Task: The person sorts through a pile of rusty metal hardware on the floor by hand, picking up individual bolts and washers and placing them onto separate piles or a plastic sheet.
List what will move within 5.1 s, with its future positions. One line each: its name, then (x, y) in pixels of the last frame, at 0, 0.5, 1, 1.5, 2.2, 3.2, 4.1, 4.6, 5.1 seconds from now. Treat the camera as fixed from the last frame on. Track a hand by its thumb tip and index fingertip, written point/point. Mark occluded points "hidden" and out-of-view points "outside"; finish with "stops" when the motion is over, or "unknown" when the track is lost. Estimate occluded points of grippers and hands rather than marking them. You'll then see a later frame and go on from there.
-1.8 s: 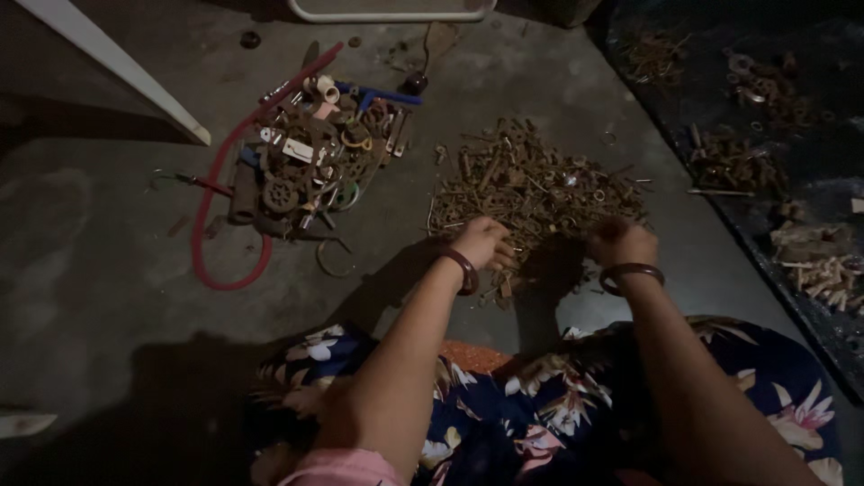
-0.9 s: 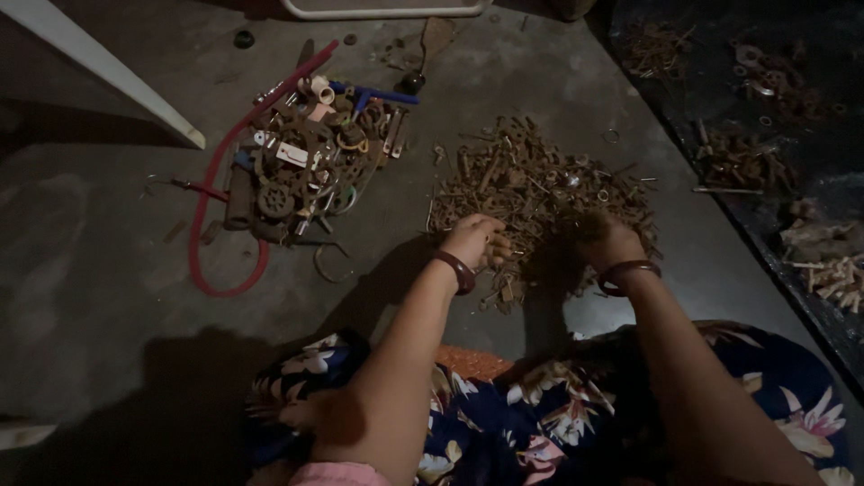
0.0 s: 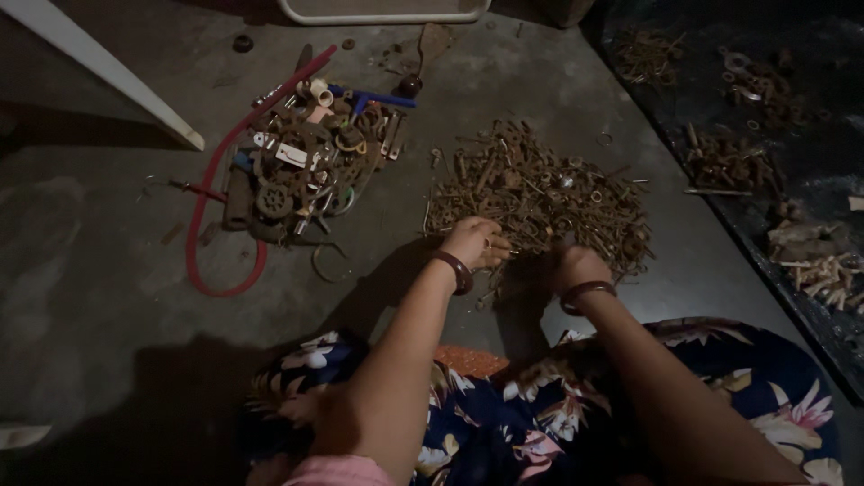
handful of rusty washers and nuts: (490, 243) (499, 250) (479, 229) (475, 220) (489, 241) (478, 231) stops
left hand: (490, 224)/(499, 228) (506, 231)/(511, 237) (478, 207)/(486, 213) (469, 204)/(482, 205) (489, 220)/(496, 221) (478, 211)/(487, 216) stops
right hand: (548, 265)/(552, 255) (567, 231)/(567, 223) (611, 197)/(611, 183) (604, 198)/(602, 187) (536, 223)/(535, 210) (576, 214)/(573, 214) (628, 208)/(629, 194) (625, 205)/(627, 197) (613, 198)/(620, 188)

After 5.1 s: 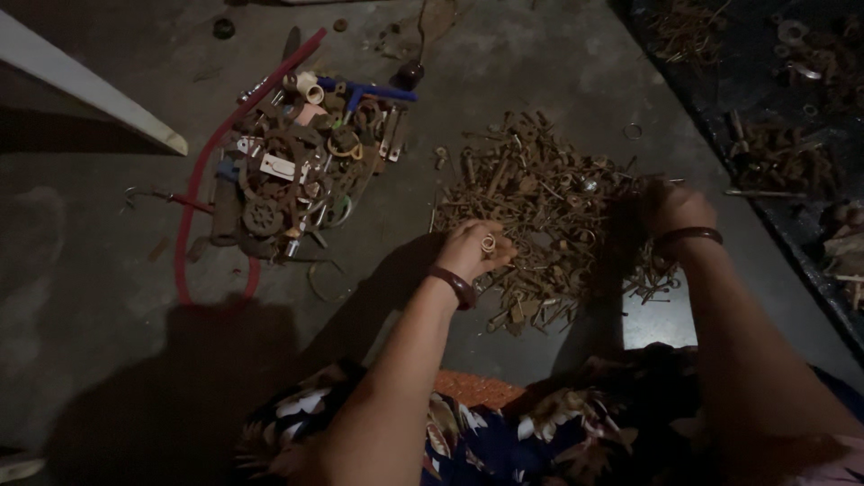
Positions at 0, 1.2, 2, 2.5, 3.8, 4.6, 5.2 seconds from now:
right hand: (642, 203)/(650, 190) (562, 263)/(562, 233) (560, 245)/(590, 218) (646, 226)/(662, 228) (570, 255)/(553, 234) (534, 297)/(542, 306) (527, 287)/(524, 284)

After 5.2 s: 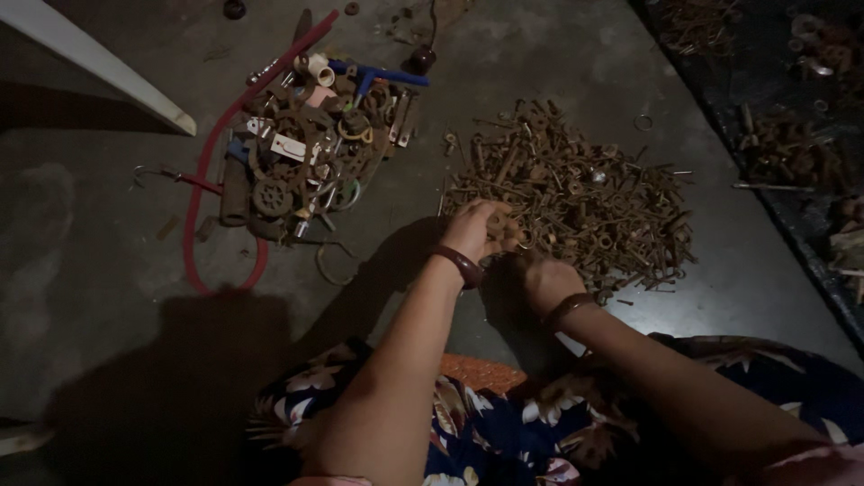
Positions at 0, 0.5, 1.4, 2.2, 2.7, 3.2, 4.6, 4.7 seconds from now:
handful of rusty washers and nuts: (499, 228) (504, 233) (500, 226) (506, 228) (539, 226) (550, 237) outside outside
left hand: (489, 201)/(508, 210) (501, 207)/(515, 217) (493, 200)/(510, 209) (498, 201)/(512, 206) (534, 194)/(549, 191) (519, 172)/(548, 164) (844, 82)/(829, 89) (833, 84)/(823, 89)
right hand: (533, 273)/(530, 270) (591, 207)/(594, 191) (579, 254)/(582, 221) (546, 220)/(524, 226) (565, 207)/(530, 204) (567, 204)/(549, 216) outside outside

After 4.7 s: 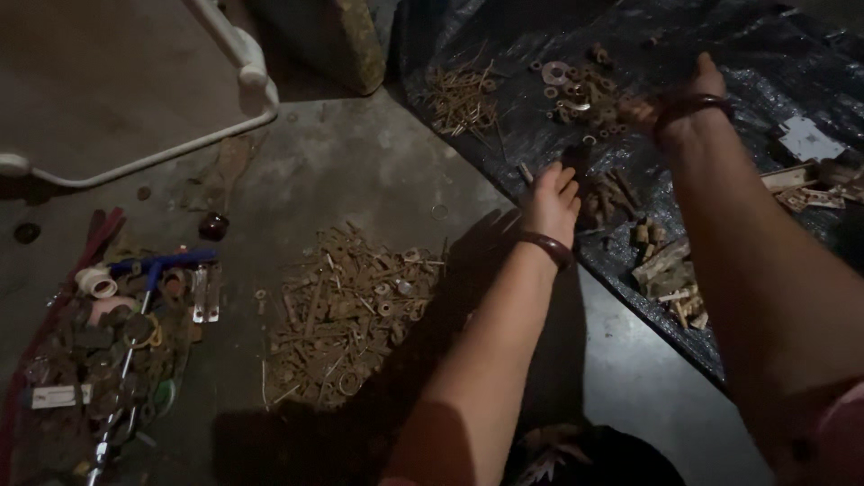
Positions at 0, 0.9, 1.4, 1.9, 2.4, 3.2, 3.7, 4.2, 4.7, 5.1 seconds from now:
left hand: (553, 166)/(560, 161) (293, 367)/(306, 348) (224, 417)/(242, 394) (209, 371)/(227, 353) (186, 380)/(213, 364) (185, 379)/(214, 371) (222, 375)/(244, 364) (297, 391)/(305, 385) stops
right hand: (705, 56)/(658, 95) (415, 321)/(419, 303) (404, 411)/(389, 368) (340, 388)/(326, 362) (335, 432)/(312, 403) (275, 453)/(264, 435) (380, 391)/(379, 381) (426, 360)/(423, 339) (391, 392)/(370, 370) (385, 364)/(384, 352)

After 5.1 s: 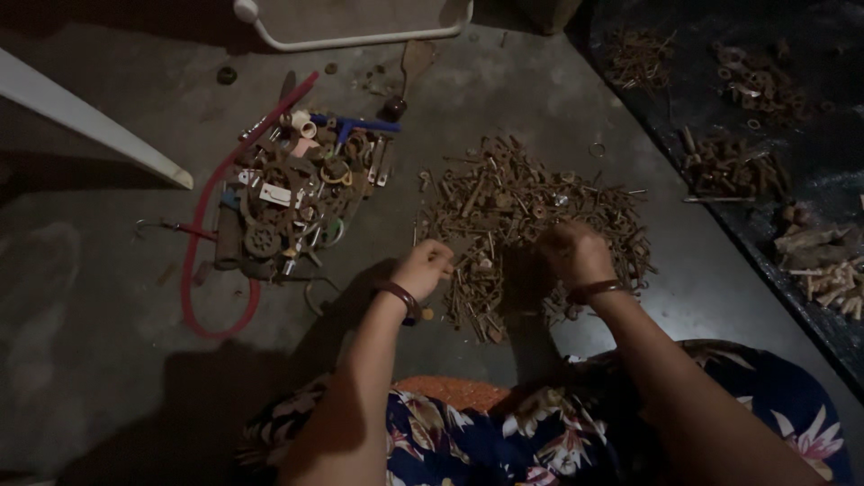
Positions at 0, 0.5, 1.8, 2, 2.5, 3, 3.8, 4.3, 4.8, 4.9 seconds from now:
small bunch of rusty washers: (444, 263) (447, 262) (457, 278) (458, 276) (456, 275) (457, 277) (459, 277) (477, 284) (469, 278) (465, 274)
left hand: (445, 255)/(448, 257) (449, 252)/(452, 254) (459, 255)/(468, 261) (457, 254)/(464, 260) (455, 253)/(463, 258) (455, 251)/(464, 257) (456, 254)/(465, 260) (474, 258)/(487, 264) (464, 253)/(474, 262) (461, 250)/(473, 261)
right hand: (541, 247)/(541, 238) (516, 275)/(512, 264) (522, 276)/(514, 255) (513, 292)/(494, 268) (526, 278)/(519, 265) (512, 285)/(509, 274) (551, 244)/(554, 231) (529, 276)/(521, 261) (528, 275)/(517, 254) (519, 291)/(510, 257)

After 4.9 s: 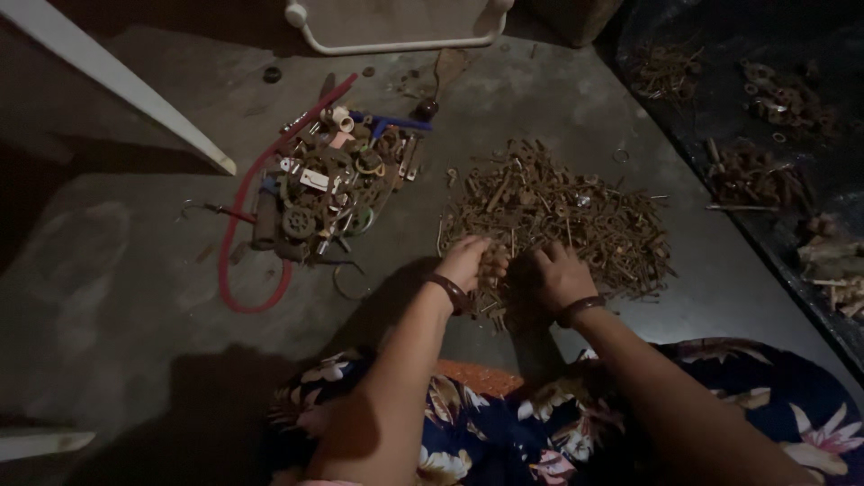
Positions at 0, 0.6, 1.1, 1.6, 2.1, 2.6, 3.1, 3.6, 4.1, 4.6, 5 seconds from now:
small bunch of rusty washers: (490, 262) (472, 258) (440, 236) (491, 261) (492, 265) (488, 261) (466, 244) (461, 243) (470, 252) (498, 276) (492, 274)
left hand: (487, 239)/(498, 250) (476, 257)/(479, 252) (437, 225)/(443, 222) (489, 238)/(494, 245) (491, 241)/(498, 244) (491, 239)/(494, 242) (469, 225)/(471, 225) (461, 222)/(461, 220) (471, 233)/(475, 235) (501, 251)/(505, 256) (490, 248)/(496, 254)
right hand: (541, 282)/(535, 249) (553, 277)/(548, 263) (585, 247)/(593, 237) (575, 235)/(582, 223) (560, 248)/(563, 236) (577, 254)/(576, 244) (571, 257)/(574, 243) (554, 294)/(557, 287) (552, 274)/(561, 269) (559, 254)/(557, 245) (541, 305)/(547, 305)

